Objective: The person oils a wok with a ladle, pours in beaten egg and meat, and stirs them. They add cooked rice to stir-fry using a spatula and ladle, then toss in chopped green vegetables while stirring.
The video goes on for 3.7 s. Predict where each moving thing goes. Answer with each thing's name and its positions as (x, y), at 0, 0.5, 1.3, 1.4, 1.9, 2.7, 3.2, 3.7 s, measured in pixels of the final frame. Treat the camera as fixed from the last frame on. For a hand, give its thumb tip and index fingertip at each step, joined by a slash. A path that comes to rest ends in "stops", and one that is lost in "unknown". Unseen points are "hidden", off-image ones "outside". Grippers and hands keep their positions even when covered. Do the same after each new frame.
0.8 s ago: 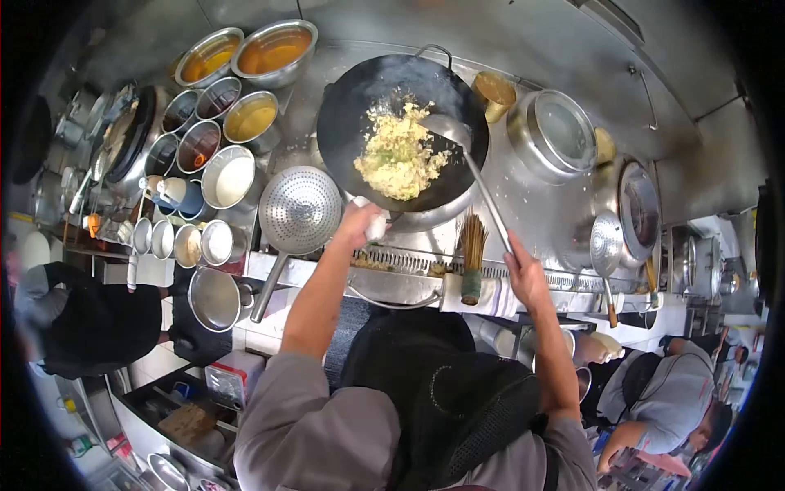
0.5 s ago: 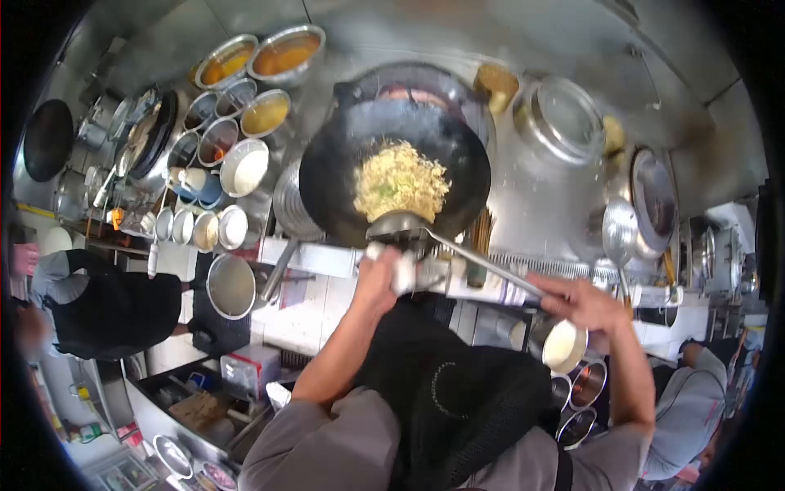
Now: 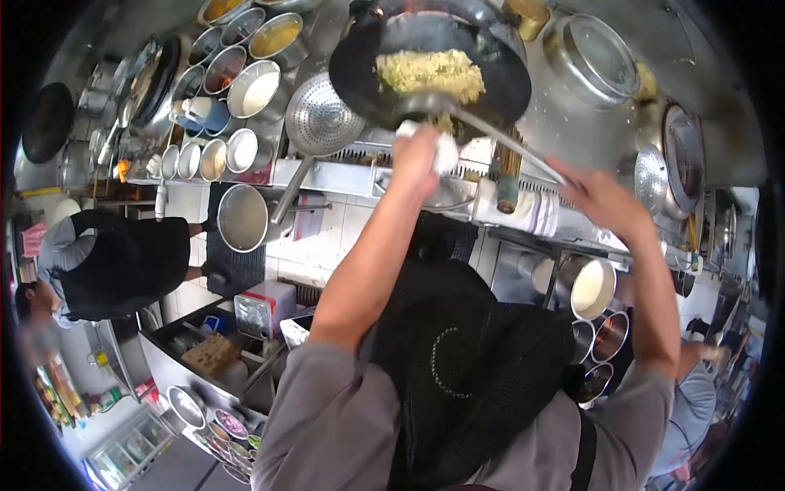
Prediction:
large black wok: (429, 76) (425, 76) (430, 99) (433, 86) (435, 67) (432, 78) (431, 68) (432, 36)
long steel ladle with wooden grip: (493, 134) (475, 102) (495, 144) (500, 143) (484, 96) (489, 100) (513, 93) outside
left hand: (432, 136)/(434, 137) (427, 162)/(427, 156) (423, 172)/(428, 170) (429, 156)/(434, 157) (431, 144)/(433, 145) (429, 156)/(431, 153) (434, 148)/(432, 143) (421, 100)/(424, 102)
right hand: (557, 191)/(544, 155) (531, 168)/(526, 139) (554, 181)/(540, 150) (564, 184)/(547, 150) (541, 154)/(530, 126) (541, 160)/(532, 128) (548, 121)/(529, 113) outside

